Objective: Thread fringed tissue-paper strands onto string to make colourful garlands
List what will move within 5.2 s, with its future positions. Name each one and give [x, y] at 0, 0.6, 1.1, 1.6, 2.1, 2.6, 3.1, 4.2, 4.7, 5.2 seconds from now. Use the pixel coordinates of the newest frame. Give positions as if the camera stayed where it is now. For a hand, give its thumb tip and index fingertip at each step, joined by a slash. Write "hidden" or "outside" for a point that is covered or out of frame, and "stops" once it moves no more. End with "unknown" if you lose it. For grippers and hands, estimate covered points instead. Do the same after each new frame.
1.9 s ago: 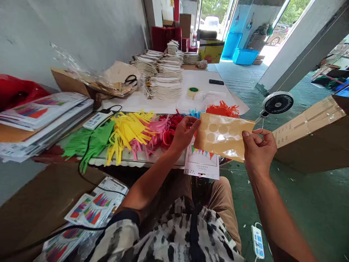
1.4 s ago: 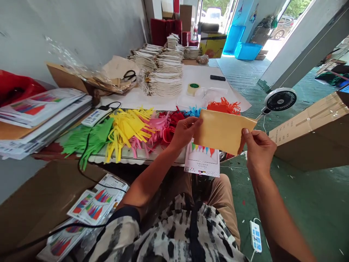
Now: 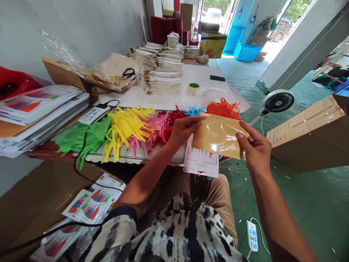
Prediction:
tan glossy sticker sheet: [219, 135] [214, 139] [213, 154] [211, 151] [212, 160] [212, 161] [208, 150] [202, 152] [202, 160] [201, 162]
left hand: [202, 122]/[205, 118] [201, 124]/[203, 124] [207, 127]/[203, 128] [211, 133]/[207, 132] [213, 135]/[210, 141] [216, 139]/[211, 141] [200, 130]/[196, 131] [196, 132]/[193, 131] [212, 141]/[209, 141] [208, 137]/[206, 143]
right hand: [237, 134]/[241, 123] [238, 132]/[241, 130] [232, 138]/[232, 132] [235, 140]/[232, 141] [218, 145]/[218, 148] [221, 149]/[222, 151] [233, 145]/[235, 144] [231, 143]/[230, 142] [210, 135]/[209, 135] [210, 138]/[213, 140]

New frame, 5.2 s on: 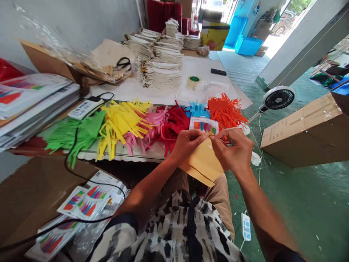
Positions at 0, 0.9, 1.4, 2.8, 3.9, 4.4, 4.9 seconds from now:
tan glossy sticker sheet: [203, 162] [207, 161] [207, 162] [205, 164] [167, 115] [162, 116] [162, 116]
white garland packet with colourful print: [204, 126] [204, 126] [204, 126] [204, 126] [204, 126] [206, 141] [224, 195]
left hand: [212, 136]/[209, 141] [209, 132]/[208, 139] [212, 137]/[210, 142] [210, 138]/[208, 141] [160, 93]/[161, 91] [206, 125]/[196, 111] [211, 173]/[209, 156]
right hand: [213, 136]/[216, 138] [212, 140]/[212, 139] [212, 140]/[212, 139] [215, 144]/[213, 144] [221, 140]/[223, 140] [219, 132]/[219, 136] [237, 165]/[240, 166]

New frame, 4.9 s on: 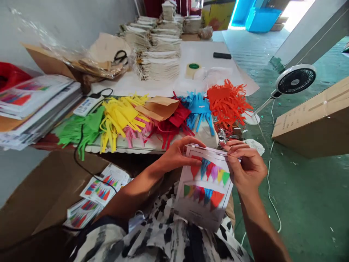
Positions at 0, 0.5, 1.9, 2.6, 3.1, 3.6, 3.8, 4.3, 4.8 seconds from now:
white garland packet with colourful print: [204, 185] [199, 207] [203, 211] [201, 207] [204, 207] [203, 204] stops
left hand: [202, 163]/[202, 147] [207, 186]/[211, 174] [215, 189]/[213, 181] [211, 195]/[214, 183] [212, 193]/[217, 184] [210, 190]/[217, 182] [209, 189]/[215, 182] [209, 189]/[215, 181] [208, 188]/[214, 179]
right hand: [228, 155]/[232, 157] [219, 174]/[221, 174] [219, 195]/[220, 195] [224, 184]/[224, 184] [219, 193]/[221, 194] [222, 183]/[223, 185] [218, 187]/[219, 188] [214, 183]/[216, 183] [212, 187]/[219, 174]

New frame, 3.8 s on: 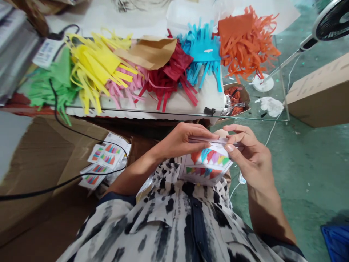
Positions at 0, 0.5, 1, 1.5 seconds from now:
right hand: [224, 146]/[225, 147] [219, 143]/[222, 142] [217, 147]/[227, 131] [221, 146]/[218, 141]

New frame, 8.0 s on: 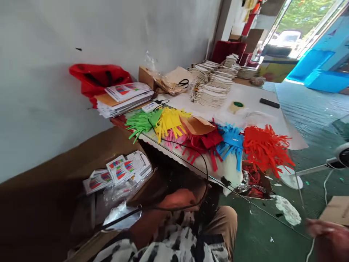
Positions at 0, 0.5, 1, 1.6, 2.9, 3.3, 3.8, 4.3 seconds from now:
orange fringed tissue sheet: hidden hidden hidden [260, 136] outside [330, 151] [266, 217] [239, 176]

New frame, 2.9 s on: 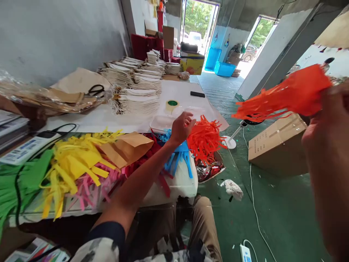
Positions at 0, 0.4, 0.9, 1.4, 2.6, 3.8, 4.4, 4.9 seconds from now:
orange fringed tissue sheet: [292, 93] [241, 172] outside [192, 193] [192, 190] [196, 189] stops
left hand: [195, 120]/[194, 116] [248, 177]/[233, 164] outside [182, 180]/[186, 166] [182, 186]/[181, 186] [190, 198]/[196, 197] [181, 195]/[191, 192] [190, 217]/[196, 199]
right hand: [313, 81]/[282, 88] [274, 185]/[266, 182] outside [205, 189]/[207, 180] [204, 192]/[206, 194] [203, 210]/[196, 197] [199, 205]/[195, 194] [206, 210]/[200, 197]

